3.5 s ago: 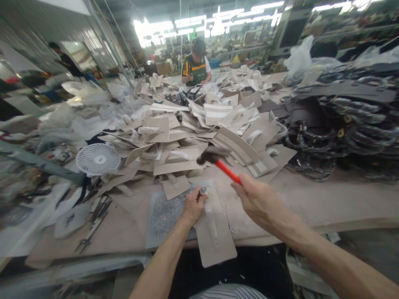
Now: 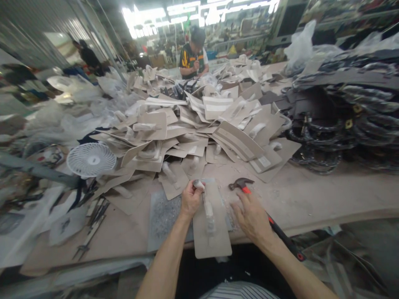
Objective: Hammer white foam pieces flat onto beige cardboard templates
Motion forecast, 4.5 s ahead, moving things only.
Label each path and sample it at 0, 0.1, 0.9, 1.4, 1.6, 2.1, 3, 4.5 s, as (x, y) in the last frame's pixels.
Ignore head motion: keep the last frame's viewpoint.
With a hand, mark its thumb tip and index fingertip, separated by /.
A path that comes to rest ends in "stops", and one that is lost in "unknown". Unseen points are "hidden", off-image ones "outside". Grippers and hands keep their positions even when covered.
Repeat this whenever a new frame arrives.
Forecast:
claw hammer with red and black handle: (261, 209) (255, 203) (232, 185) (238, 193) (246, 200) (258, 208) (250, 201) (245, 195)
cylindrical metal punch with white wrap: (198, 185) (199, 186) (204, 189) (204, 187) (204, 188) (186, 176) (201, 186) (207, 189)
beige panel with white-wrapped handle: (210, 220) (210, 220) (210, 220) (210, 220) (210, 220) (203, 220) (218, 225) (218, 225)
left hand: (203, 186)/(202, 183) (203, 187)/(203, 184) (205, 191)/(207, 188) (206, 191)/(208, 187) (207, 191)/(207, 187) (193, 177)/(190, 174) (206, 188)/(205, 185) (209, 193)/(211, 189)
right hand: (234, 204)/(236, 194) (249, 206)/(252, 199) (233, 187)/(235, 189) (239, 199)/(240, 200) (245, 202)/(243, 195) (211, 213)/(205, 209) (242, 201)/(246, 195) (245, 198)/(247, 200)

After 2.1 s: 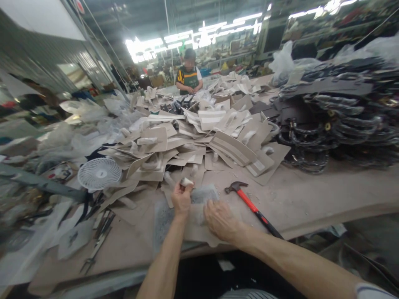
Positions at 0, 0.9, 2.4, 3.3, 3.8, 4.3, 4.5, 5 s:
claw hammer with red and black handle: (254, 208) (247, 203) (242, 197) (252, 205) stops
cylindrical metal punch with white wrap: (186, 183) (200, 191) (207, 195) hidden hidden hidden (178, 202) (193, 189)
beige panel with white-wrapped handle: (204, 224) (218, 228) (218, 228) (143, 229) hidden hidden hidden hidden
beige panel with white-wrapped handle: (171, 186) (171, 186) (171, 186) (171, 186) (176, 185) (210, 194) (211, 219) (211, 223)
left hand: (193, 183)/(190, 181) (205, 193)/(205, 190) (209, 198)/(211, 194) unknown
right hand: (210, 216)/(205, 213) (240, 204)/(244, 198) (242, 200)/(245, 202) (174, 204)/(173, 201) (166, 181)/(169, 172) (209, 186)/(209, 171) (212, 213)/(209, 198) (203, 218)/(204, 207)

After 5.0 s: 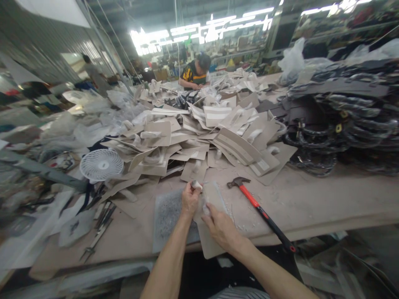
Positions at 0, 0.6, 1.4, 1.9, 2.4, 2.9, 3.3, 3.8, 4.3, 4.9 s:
claw hammer with red and black handle: (256, 205) (254, 205) (250, 152) (244, 196) (252, 204) (252, 204) (252, 204) (252, 204) (246, 199) (258, 165)
cylindrical metal punch with white wrap: (195, 185) (198, 186) (203, 188) (203, 190) (189, 179) (200, 185) (204, 184) (204, 185) (209, 189) (208, 189)
beige panel with white-wrapped handle: (213, 220) (214, 220) (214, 220) (214, 220) (207, 219) (219, 222) stops
left hand: (201, 186)/(199, 183) (202, 188)/(201, 185) (204, 191)/(206, 188) (205, 192)/(206, 188) (196, 179)/(192, 177) (207, 187)/(203, 183) (209, 187)/(207, 184) (209, 187)/(208, 185) (210, 191)/(211, 186) (210, 192)/(211, 187)
right hand: (205, 215)/(206, 205) (255, 210)/(256, 208) (238, 171)/(241, 176) (243, 199)/(245, 200) (209, 215)/(203, 212) (212, 202)/(213, 201) (211, 205)/(212, 206) (249, 206)/(252, 205) (242, 200)/(245, 206) (250, 180)/(252, 184)

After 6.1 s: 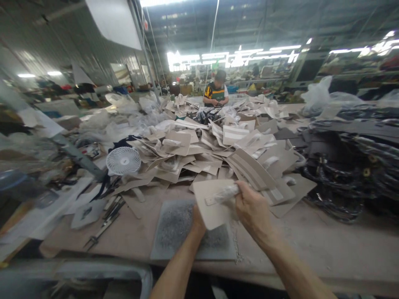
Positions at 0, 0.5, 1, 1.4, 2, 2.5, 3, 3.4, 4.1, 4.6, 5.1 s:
claw hammer with red and black handle: (259, 231) (262, 234) (262, 234) (262, 234) (262, 234) (260, 232) (254, 221) (253, 190) (253, 220) (262, 231) (262, 231)
cylindrical metal punch with white wrap: (211, 202) (209, 199) (209, 214) (197, 206) (207, 199) (207, 198) (212, 201) (212, 201) (211, 201) (194, 178) (209, 202)
beige panel with white-wrapped handle: (204, 177) (201, 185) (218, 189) (218, 225) (215, 237) (215, 237) (215, 237) (215, 237) (215, 237) (213, 232) (218, 249)
right hand: (237, 194)/(230, 189) (202, 183)/(199, 182) (217, 176)/(215, 171) (221, 227)/(219, 215) (212, 231)/(210, 227) (259, 240)/(261, 236) (251, 220)/(253, 230) (253, 197)/(258, 205) (254, 230)/(250, 219) (216, 225)/(212, 221) (212, 226)/(214, 227)

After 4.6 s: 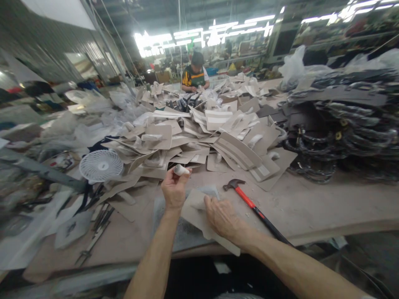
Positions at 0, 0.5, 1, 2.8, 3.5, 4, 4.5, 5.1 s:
cylindrical metal punch with white wrap: (181, 171) (202, 192) (204, 194) (208, 195) (192, 189) (195, 191) (198, 192) (184, 193)
beige panel with white-wrapped handle: (209, 219) (216, 233) (218, 234) (220, 213) hidden hidden hidden hidden
beige panel with white-wrapped handle: (217, 163) (217, 163) (217, 163) (217, 163) (217, 163) (217, 163) (220, 162) (213, 212)
left hand: (189, 173)/(183, 170) (207, 194)/(205, 191) (208, 197)/(207, 193) (213, 200)/(213, 196) (198, 189)/(196, 188) unknown
right hand: (211, 211)/(207, 209) (208, 214)/(210, 214) (207, 217)/(211, 217) unknown

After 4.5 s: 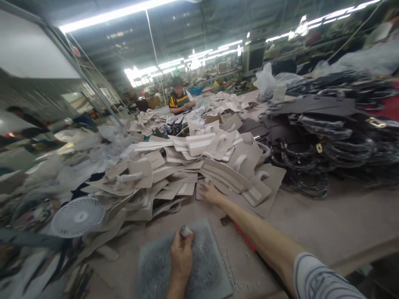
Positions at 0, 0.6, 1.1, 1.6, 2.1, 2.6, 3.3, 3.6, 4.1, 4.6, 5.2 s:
claw hammer with red and black handle: (248, 242) (248, 242) (248, 242) (253, 247) (219, 229) (204, 234) (243, 248) (243, 248) (243, 248) (243, 248) (243, 254)
cylindrical metal punch with white wrap: (185, 232) (170, 236) (185, 225) (186, 226) (191, 227) (191, 229) (191, 229) (162, 217) (186, 232) (189, 233) (192, 236)
beige panel with white-wrapped handle: (206, 189) (204, 257) (205, 272) (204, 275) (204, 275) (204, 275) (204, 282) (202, 273) (207, 290) (206, 292) (204, 294)
left hand: (191, 233)/(189, 231) (175, 234)/(171, 232) (189, 224)/(188, 220) (190, 226)/(190, 223) (193, 232)/(195, 227) (193, 232)/(195, 227) (194, 231)/(194, 225) (171, 217)/(170, 213) (192, 234)/(191, 228) (194, 237)/(194, 231) (196, 241)/(199, 234)
right hand: (197, 186)/(200, 185) (205, 254)/(201, 238) (196, 273)/(198, 256) (252, 249)/(254, 245) (217, 238)/(223, 247) (210, 233)/(216, 239) (206, 276)/(196, 272) (203, 258)/(199, 250) (194, 262)/(197, 249) (194, 266)/(198, 260) (236, 253)/(240, 259)

